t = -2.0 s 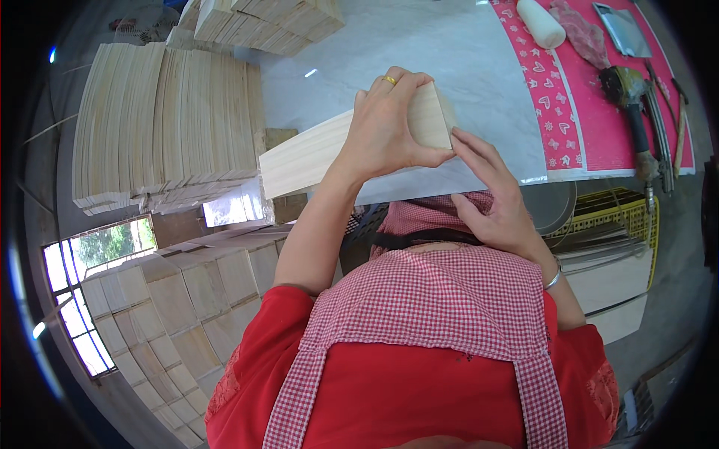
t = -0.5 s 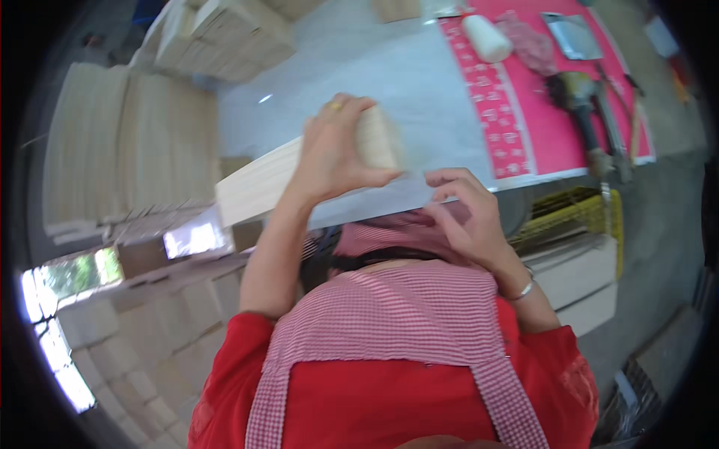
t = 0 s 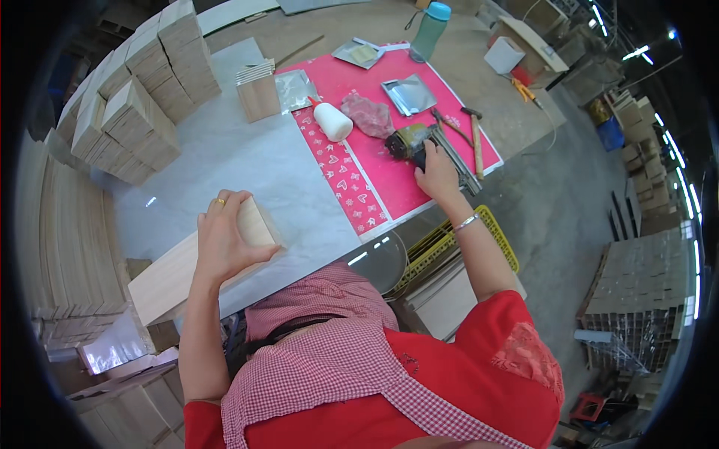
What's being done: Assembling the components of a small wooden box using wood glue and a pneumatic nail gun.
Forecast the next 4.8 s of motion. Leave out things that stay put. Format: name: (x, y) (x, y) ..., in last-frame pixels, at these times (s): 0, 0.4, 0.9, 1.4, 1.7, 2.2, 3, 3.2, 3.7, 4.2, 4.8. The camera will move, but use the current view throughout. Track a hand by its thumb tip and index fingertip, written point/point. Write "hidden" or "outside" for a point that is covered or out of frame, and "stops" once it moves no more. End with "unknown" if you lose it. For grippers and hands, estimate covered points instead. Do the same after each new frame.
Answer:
pneumatic nail gun: (427, 152) (422, 146) (318, 202) (302, 208) (285, 215) (291, 222) (343, 212) (346, 215) (357, 231) (362, 235) (396, 244)
left hand: (271, 251)/(247, 200) (273, 245)/(249, 195) (283, 241)/(253, 189) (282, 240)/(253, 193) (275, 244)/(252, 196) (279, 251)/(249, 198) (219, 228)/(187, 187) (144, 300)/(126, 280) unknown
right hand: (413, 167)/(430, 141) (415, 157)/(427, 149) (347, 221)/(335, 180) (337, 226)/(319, 186) (334, 226)/(328, 200) (328, 233)/(338, 206) (356, 228)/(371, 203) (361, 231)/(376, 206) (368, 243)/(383, 220) (369, 244)/(383, 221) (390, 253)/(406, 229)

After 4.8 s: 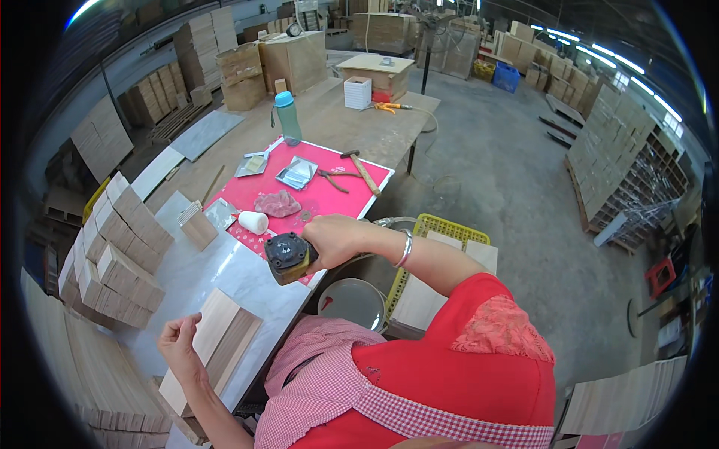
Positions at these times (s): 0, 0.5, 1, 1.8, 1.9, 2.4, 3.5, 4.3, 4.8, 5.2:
pneumatic nail gun: (291, 257) (291, 260) (268, 261) (252, 242) (260, 236) (280, 234) (263, 238) (222, 246) (220, 245) (218, 243)
left hand: (189, 318)/(187, 321) (180, 344)/(185, 345) (182, 337)/(187, 332) (248, 315)/(209, 292) (250, 316)/(211, 292) (225, 292)/(211, 295) (237, 317)/(203, 298) (247, 325)/(208, 302) stops
right hand: (312, 274)/(316, 254) (313, 279)/(315, 258) (289, 274)/(291, 256) (263, 257)/(262, 243) (269, 249)/(268, 236) (287, 247)/(287, 235) (275, 252)/(266, 237) (236, 259)/(226, 246) (234, 256)/(222, 244) (233, 254)/(220, 241)

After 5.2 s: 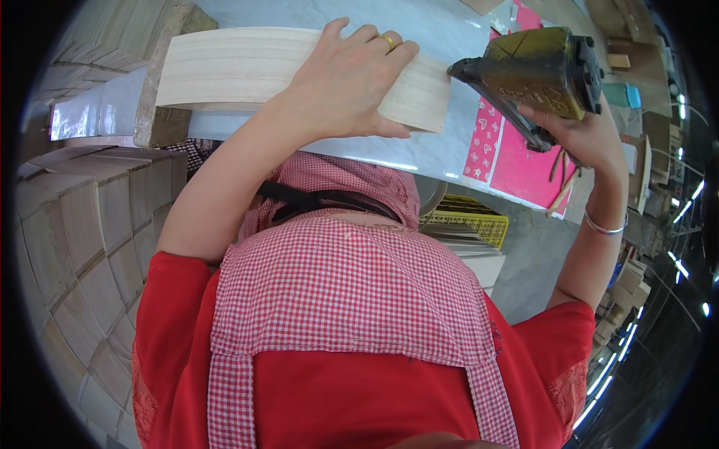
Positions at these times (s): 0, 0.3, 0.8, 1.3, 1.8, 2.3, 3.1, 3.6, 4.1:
rectangular wooden box frame: (301, 73) (305, 74) (380, 77) (367, 98) (385, 91) (377, 90) (376, 93) hidden hidden
pneumatic nail gun: (535, 76) (552, 112) (583, 174) (574, 133) (594, 106) (585, 160) (603, 99) outside outside
left hand: (397, 124)/(415, 46) (365, 187)/(388, 140) (373, 127)/(371, 78) (311, 124)/(306, 47) (344, 109)/(348, 21) (346, 113)/(353, 25) (349, 112)/(356, 27) unknown
right hand: (524, 110)/(536, 79) (535, 139)/(546, 108) (560, 195)/(579, 167) (554, 166)/(575, 133) (576, 124)/(590, 117) (569, 166)/(575, 165) (587, 121)/(598, 114) (449, 34)/(467, 15) (441, 38)/(446, 8)

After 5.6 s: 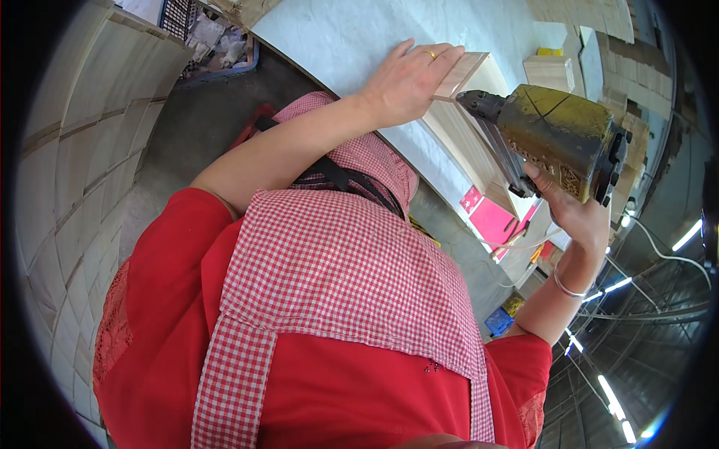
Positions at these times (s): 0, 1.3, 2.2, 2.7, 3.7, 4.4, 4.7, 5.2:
rectangular wooden box frame: (477, 137) (441, 94) (455, 89) stops
pneumatic nail gun: (550, 140) (514, 207) (521, 218) stops
white glue bottle with red nozzle: (530, 139) (530, 139) (530, 139) (530, 142) (472, 102) (501, 64) (508, 56) (524, 101)
left hand: (435, 85)/(460, 50) (417, 13)/(370, 13) outside (435, 104)/(441, 96) (414, 149)/(435, 142) (422, 144)/(433, 140) stops
right hand: (527, 172)/(542, 141) (503, 207)/(518, 208) (525, 151)/(506, 142) (524, 136)/(537, 145) (459, 113)/(505, 92) (485, 69)/(526, 63) (494, 59)/(532, 57) (513, 103)/(547, 103)

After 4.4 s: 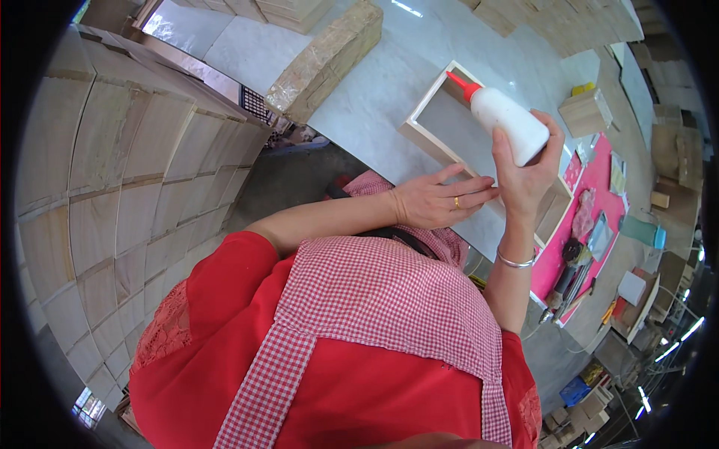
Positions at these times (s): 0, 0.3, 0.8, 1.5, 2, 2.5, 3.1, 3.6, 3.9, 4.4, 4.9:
white glue bottle with red nozzle: (508, 122) (515, 112) (543, 153) (566, 195) (583, 235) (582, 254) (560, 294) (496, 198) (475, 173) (514, 222) (540, 271)
right hand: (496, 132)/(534, 114) (504, 118)/(541, 104) (534, 158)/(569, 148) (559, 198)/(589, 195) (578, 234)/(600, 237) (578, 254)/(598, 256) (558, 294)/(579, 295) (492, 208)/(527, 193) (469, 180)/(505, 162) (507, 226)/(542, 215) (537, 273)/(562, 270)

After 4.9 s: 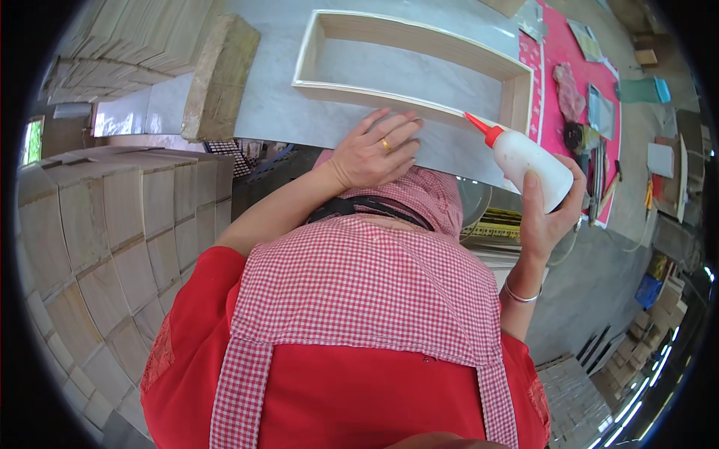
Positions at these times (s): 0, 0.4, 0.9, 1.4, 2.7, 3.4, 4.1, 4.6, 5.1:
white glue bottle with red nozzle: (530, 167) (561, 193) (565, 182) (548, 61) (544, 68) stops
thin rectangular plywood panel: (515, 280) (515, 280) (515, 280) (515, 280) (507, 300) (390, 72) (392, 67) (404, 65) (427, 71)
left hand: (408, 161)/(416, 146) (405, 159)/(412, 145) (403, 159)/(409, 143) (396, 158)/(405, 142) (396, 151)/(408, 135) (300, 110)/(291, 101) (301, 91)/(292, 79) (297, 90)/(289, 78) (293, 91)/(284, 79)
right hand: (527, 171)/(558, 156) (561, 196)/(584, 189) (566, 184)/(585, 182) (535, 60)/(557, 74) (511, 281)/(517, 311) (503, 149)/(520, 62) (449, 97)/(420, 17) (440, 98)/(414, 26) (532, 149)/(536, 143)

